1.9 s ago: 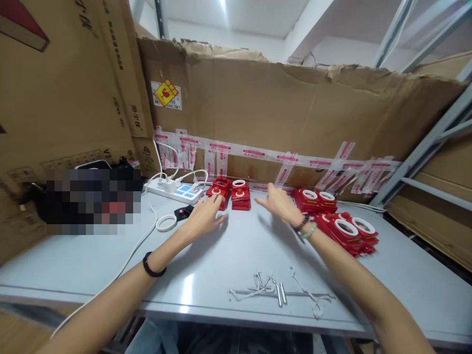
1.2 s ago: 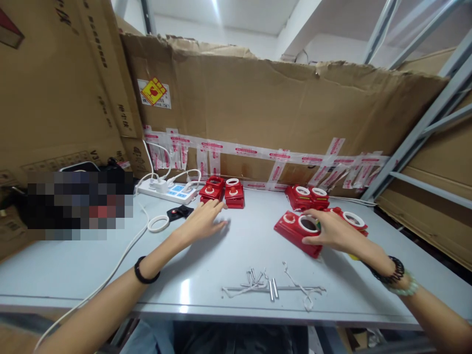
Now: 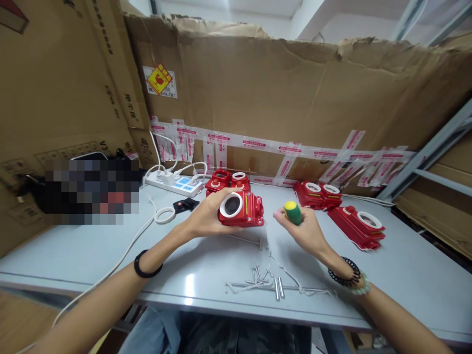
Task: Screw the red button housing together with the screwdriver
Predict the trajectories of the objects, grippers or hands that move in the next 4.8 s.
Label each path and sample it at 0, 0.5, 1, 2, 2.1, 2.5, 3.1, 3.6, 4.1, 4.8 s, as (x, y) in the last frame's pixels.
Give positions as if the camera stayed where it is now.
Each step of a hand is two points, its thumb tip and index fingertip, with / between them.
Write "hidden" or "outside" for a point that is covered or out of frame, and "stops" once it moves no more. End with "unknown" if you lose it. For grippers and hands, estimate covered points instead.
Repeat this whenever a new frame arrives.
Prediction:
red button housing with white ring: (240, 209) (243, 214) (242, 214) (243, 216) (244, 216) (244, 215) (246, 219) (230, 200) (232, 201) (241, 220)
green and yellow screwdriver: (294, 213) (280, 219) (279, 226) (278, 221) (277, 222) (279, 224) (279, 224) (257, 242) (296, 249) (300, 257)
short white string: (248, 241) (248, 241) (248, 241) (248, 241) (248, 241) (248, 241) (248, 241) (236, 236) (271, 248) (282, 267)
left hand: (241, 230)/(243, 193) (246, 230)/(247, 199) (242, 232)/(245, 200) (243, 232)/(246, 201) (243, 232)/(246, 202) (244, 231)/(246, 200) (244, 229)/(249, 204) (229, 212)/(230, 187) (232, 213)/(231, 190) (238, 235)/(244, 207)
right hand: (274, 215)/(280, 222) (267, 223)/(271, 229) (269, 232)/(269, 227) (266, 226)/(269, 231) (266, 228)/(270, 231) (268, 228)/(278, 236) (270, 229)/(278, 236) (259, 249)/(257, 248) (303, 259)/(301, 257) (295, 269)/(287, 259)

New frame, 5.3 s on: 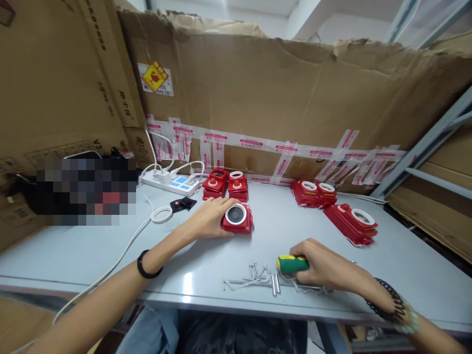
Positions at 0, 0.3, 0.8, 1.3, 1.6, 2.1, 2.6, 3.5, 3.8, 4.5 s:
red button housing with white ring: (237, 219) (240, 222) (252, 233) stops
green and yellow screwdriver: (294, 264) (305, 227) (289, 205) (282, 210) (273, 205) (280, 213) (274, 210) (280, 212) stops
left hand: (234, 234)/(240, 206) (236, 241)/(244, 208) (258, 248)/(259, 218) stops
right hand: (305, 273)/(305, 271) (289, 235)/(297, 234) (297, 171)/(295, 189) (284, 182)/(279, 194) (261, 194)/(279, 204) (272, 206)/(281, 200) (271, 214)/(270, 205) (272, 208)/(272, 198) (274, 217)/(267, 202) (277, 217)/(269, 202)

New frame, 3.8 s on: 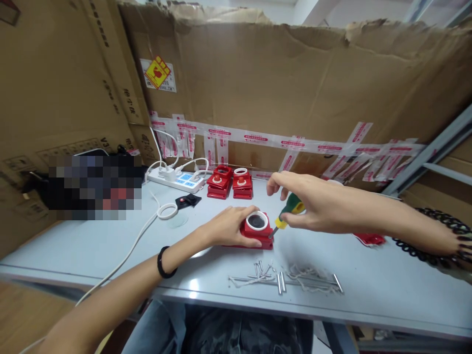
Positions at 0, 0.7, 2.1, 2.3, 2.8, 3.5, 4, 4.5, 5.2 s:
green and yellow screwdriver: (288, 210) (288, 208) (291, 194) (305, 218) (281, 234) (281, 235) (285, 236) (285, 249) (287, 189)
silver screw: hidden hidden (270, 236) (270, 236) (268, 236) (269, 236) (269, 236) (264, 251) hidden
right hand: (281, 215)/(273, 199) (284, 215)/(275, 199) (296, 190)/(288, 179) (292, 204)/(290, 201) (269, 236)/(275, 242) (272, 238)/(270, 237) (272, 234)/(270, 236) (268, 250)/(271, 255) (298, 157)/(293, 175)

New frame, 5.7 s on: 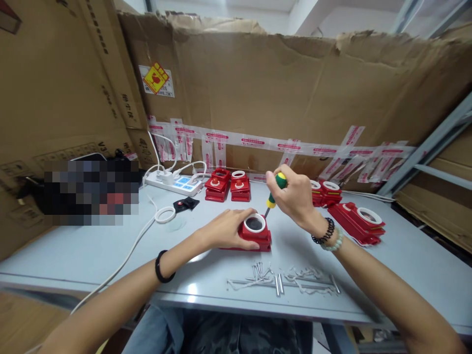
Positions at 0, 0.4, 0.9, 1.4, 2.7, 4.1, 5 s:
green and yellow screwdriver: (276, 191) (273, 191) (272, 190) (273, 193) (279, 194) (298, 215) (274, 211)
right hand: (269, 173)/(274, 181) (265, 177)/(278, 184) (270, 183)/(274, 184) (269, 191)/(267, 184) (274, 188)/(279, 176) (273, 198)/(275, 202) (267, 221)/(263, 218)

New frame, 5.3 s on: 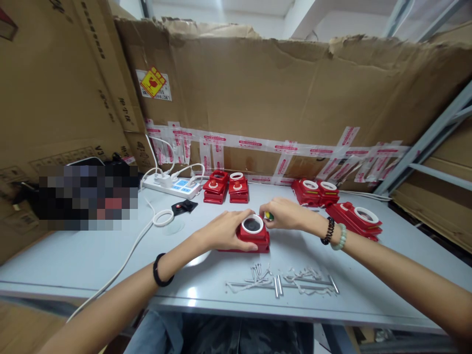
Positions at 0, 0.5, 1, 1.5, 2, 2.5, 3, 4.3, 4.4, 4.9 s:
green and yellow screwdriver: (269, 215) (268, 216) (272, 211) (272, 212) (274, 205) (275, 263) (311, 208) (274, 207) (275, 207) (269, 204)
silver screw: (262, 219) (261, 219) (262, 218) (262, 217) (262, 212) (264, 270) hidden hidden hidden hidden
left hand: (256, 250)/(255, 222) (256, 250)/(255, 221) (256, 250)/(258, 221) (256, 250)/(257, 221) (257, 250)/(256, 221) (255, 250)/(257, 219) (238, 249)/(256, 214) (253, 220)/(251, 210) stops
right hand: (266, 223)/(264, 221) (266, 224)/(264, 220) (265, 222)/(264, 219) (267, 221)/(262, 220) (271, 212)/(263, 211) (272, 277)/(271, 277) (298, 172)/(312, 195) (273, 173)/(278, 193) (274, 177)/(278, 193) (261, 189)/(272, 193)

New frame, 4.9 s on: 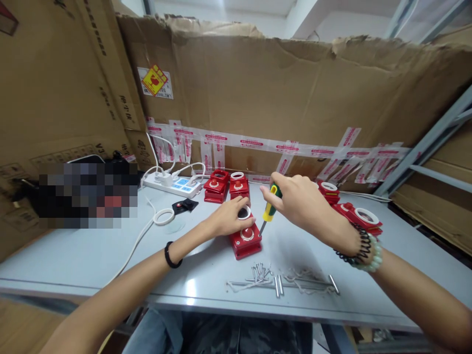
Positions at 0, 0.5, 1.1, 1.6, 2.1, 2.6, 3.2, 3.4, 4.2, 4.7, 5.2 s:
green and yellow screwdriver: (272, 204) (273, 206) (273, 206) (273, 205) (277, 207) (276, 205) (273, 201) (274, 200) (284, 193) (283, 242) (288, 266)
silver screw: hidden hidden hidden hidden hidden hidden hidden (260, 235) (260, 234) (258, 235) (263, 268)
right hand: (264, 189)/(274, 193) (270, 204)/(273, 200) (266, 206)/(271, 197) (268, 201)/(264, 189) (268, 202)/(265, 185) (272, 202)/(265, 186) (273, 205)/(268, 187) (272, 199)/(268, 186) (281, 187)/(278, 169) (258, 233)/(269, 242) (271, 267)/(273, 269)

